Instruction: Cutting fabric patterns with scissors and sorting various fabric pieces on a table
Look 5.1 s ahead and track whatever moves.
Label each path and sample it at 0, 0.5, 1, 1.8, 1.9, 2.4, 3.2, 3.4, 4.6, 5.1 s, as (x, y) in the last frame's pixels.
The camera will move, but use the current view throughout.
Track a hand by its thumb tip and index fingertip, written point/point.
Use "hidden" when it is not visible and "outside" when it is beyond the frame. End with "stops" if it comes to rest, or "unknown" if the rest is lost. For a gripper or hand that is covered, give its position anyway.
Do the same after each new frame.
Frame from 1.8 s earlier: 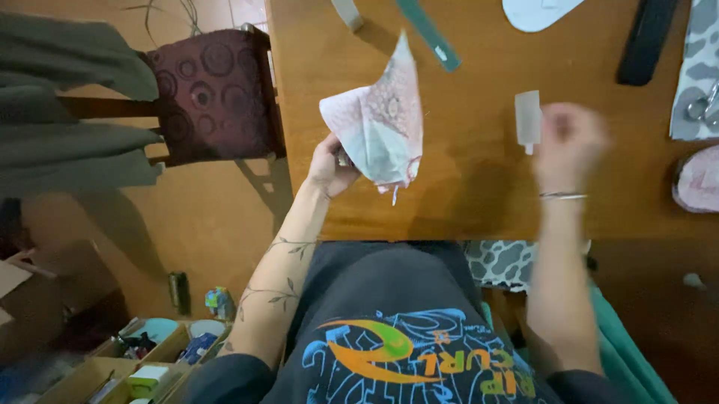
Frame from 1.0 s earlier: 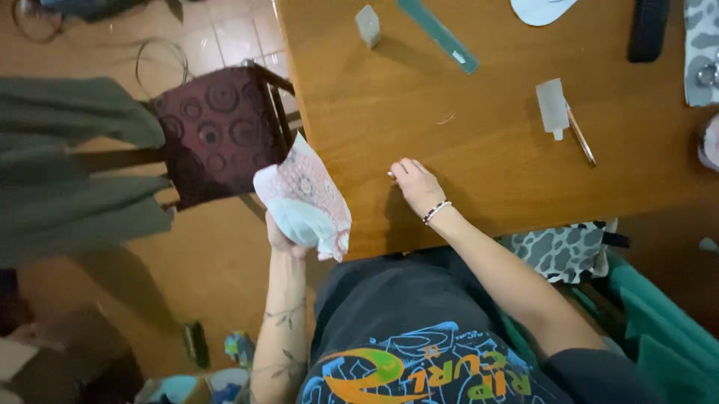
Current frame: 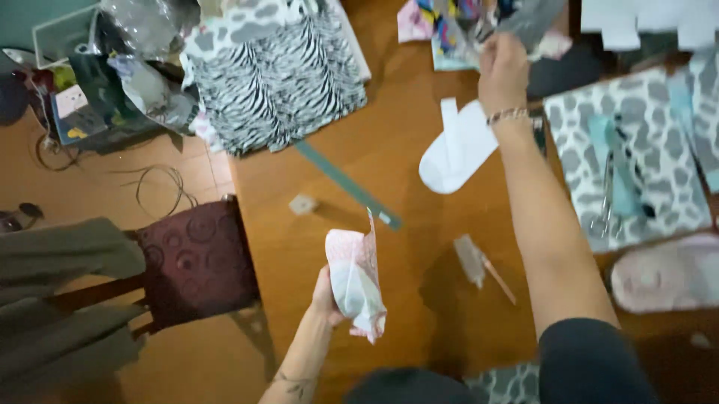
pale pink patterned fabric piece: (356, 278) (369, 149) (364, 4) (500, 11) (497, 18) hidden hidden hidden hidden hidden
clear plastic bag of scraps: (494, 20) outside outside outside outside outside hidden hidden hidden hidden
bent translucent plastic strip: (302, 204) (302, 204) (302, 204) (302, 204) (302, 204) (302, 204) (347, 227) (428, 264) (513, 246) (513, 246)
left hand: (343, 258)/(346, 261) (359, 134)/(363, 137) outside (509, 73)/(512, 39) (506, 75)/(511, 44) (422, 291)/(426, 282) (236, 377)/(245, 371) (224, 358)/(232, 354) (276, 153)/(286, 109) (254, 106)/(249, 59)
right hand: (483, 58)/(482, 57) (470, 57)/outside outside outside outside (475, 92)/(492, 65) (333, 227)/(347, 216) (411, 251)/(429, 253) (327, 244)/(333, 244) (284, 144)/(302, 144)

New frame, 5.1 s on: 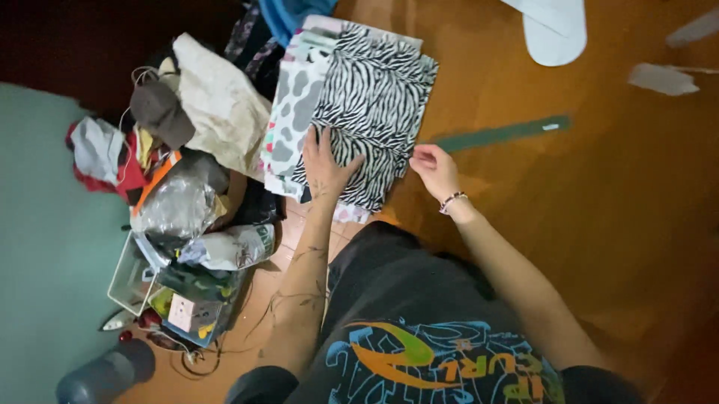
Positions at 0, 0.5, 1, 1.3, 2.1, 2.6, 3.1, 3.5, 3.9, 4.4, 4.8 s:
zebra print fabric: (371, 118) (387, 117) (364, 119) (356, 124) (371, 116) (461, 130) (472, 145) (461, 141) (460, 137) (454, 143) (467, 156)
grey cow print fabric: (297, 112) (297, 112) (297, 112) (297, 112) (297, 112) (297, 112) (297, 112) (297, 112) (297, 112) (297, 112) (313, 119)
left hand: (362, 158)/(327, 129) (339, 138)/(338, 138) (317, 136)/(320, 139) (284, 143)/(282, 136) (264, 125)/(269, 125) (466, 219)/(470, 210) (452, 214)/(460, 161) (462, 249)/(448, 147) (346, 149)/(299, 119) (354, 148)/(345, 128) (328, 136)/(328, 116)
right hand: (408, 162)/(417, 149) (400, 135)/(408, 126) (377, 147)/(376, 138) (427, 152)/(453, 132) (486, 143)/(498, 131) (520, 148)/(476, 139) (486, 188)/(493, 165) (447, 176)/(447, 173) (453, 146)/(463, 141) (468, 159)/(469, 164) (519, 178)/(546, 172)

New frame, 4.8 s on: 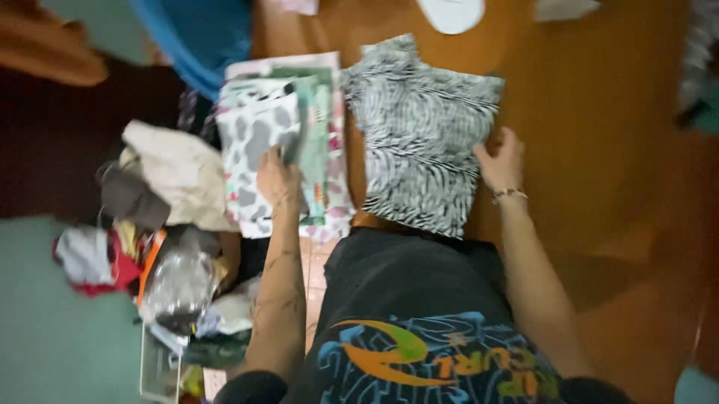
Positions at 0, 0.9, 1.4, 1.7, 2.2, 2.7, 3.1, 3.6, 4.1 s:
zebra print fabric: (421, 140) (475, 118) stops
grey cow print fabric: (258, 157) (430, 109) (470, 102) (439, 127) (441, 137) (548, 118) outside (707, 19) (707, 19)
mint mandala print fabric: (312, 151) (312, 151) (312, 151) (312, 151) (312, 151) (312, 151) (312, 151) (312, 151) (393, 136)
left hand: (285, 167)/(279, 149) (369, 151)/(335, 126) (405, 142)/(404, 134) (394, 147)/(368, 132) (415, 146)/(384, 132) (558, 135)/(552, 115) (549, 130)/(533, 114) (455, 163)/(445, 162) (401, 167)/(389, 152)
right hand: (474, 144)/(497, 129) (418, 134)/(423, 121) (452, 144)/(455, 129) (494, 149)/(492, 141) (491, 138)/(491, 128) (543, 131)/(547, 101) outside outside (446, 133)/(455, 121)

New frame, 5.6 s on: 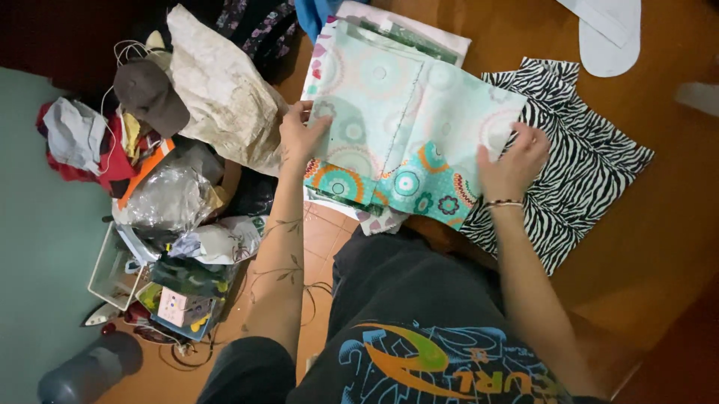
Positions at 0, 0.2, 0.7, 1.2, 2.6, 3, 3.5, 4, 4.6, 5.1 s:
mint mandala print fabric: (410, 132) (410, 128) (366, 119) (362, 121) (328, 89) (325, 85) (326, 81) (341, 108) (349, 108) (339, 102)
pink lips print fabric: (382, 221) (382, 221) (382, 221) (382, 221) (379, 142) (379, 138) (372, 144) (391, 202) (397, 203) (403, 176)
left hand: (327, 119)/(315, 104) (328, 119)/(311, 96) (311, 108)/(325, 93) (416, 157)/(376, 121) (341, 140)/(340, 138) (322, 140)/(327, 125) (329, 138)/(335, 124) (336, 142)/(331, 124) (392, 177)/(383, 138) (367, 159)/(365, 130)
right hand: (480, 147)/(512, 126) (486, 155)/(517, 135) (411, 112)/(411, 94) (411, 177)/(418, 159) (396, 149)/(394, 147) (406, 150)/(439, 127) (396, 138)/(422, 115) (417, 143)/(421, 120) (406, 154)/(413, 143) (402, 150)/(403, 144)

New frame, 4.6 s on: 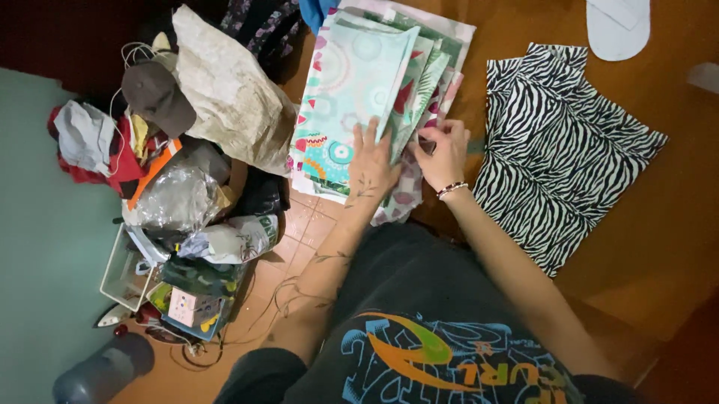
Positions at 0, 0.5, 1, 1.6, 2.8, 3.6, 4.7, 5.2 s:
mint mandala print fabric: (354, 99) (343, 92) (329, 68) (320, 82) (343, 98) (369, 104) stops
pink lips print fabric: (404, 191) (407, 162) (393, 133) (408, 188) stops
green banana leaf fabric: hidden hidden hidden (397, 112) (392, 159) (604, 164) (661, 242) (633, 204)
left hand: (399, 168)/(389, 128) (373, 150)/(370, 120) (344, 135)/(344, 118) (333, 127)/(339, 119) (381, 163)/(362, 101) (408, 146)/(412, 119) (642, 201)/(622, 192) (625, 204)/(604, 209)
right hand: (412, 145)/(420, 133) (409, 140)/(410, 134) (415, 136)/(413, 129) (420, 139)/(412, 132) (395, 134)/(399, 121) (623, 169)/(629, 150) (672, 222)/(672, 217) outside

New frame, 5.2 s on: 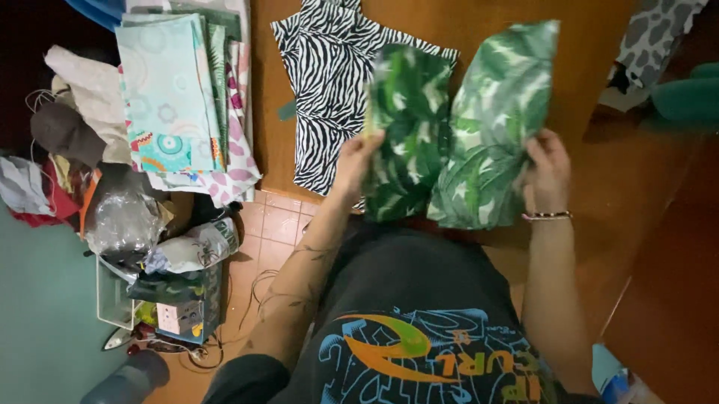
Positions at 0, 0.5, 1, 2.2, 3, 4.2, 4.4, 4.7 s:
zebra print fabric: (331, 101) (331, 101) (331, 101) (343, 108) (200, 97) (214, 31) stops
green banana leaf fabric: (407, 132) (421, 133) (451, 133) (419, 136) (389, 138) (190, 112) stops
green banana leaf fabric: (500, 126) (517, 128) (517, 128) (517, 128) (517, 128) (510, 128) (500, 132) (445, 130)
left hand: (391, 135)/(390, 144) (428, 150)/(428, 152) (371, 133)/(368, 131) (326, 115)/(317, 101) (132, 129)/(113, 117) (307, 144)/(306, 130) (403, 178)/(404, 163) (456, 160)/(448, 156)
right hand: (526, 144)/(531, 134) (431, 155)/(451, 136) (507, 147)/(513, 155) (442, 141)/(460, 128) (401, 128)/(409, 116) (441, 147)/(476, 136) (455, 162)/(480, 151) (462, 154)/(460, 155)

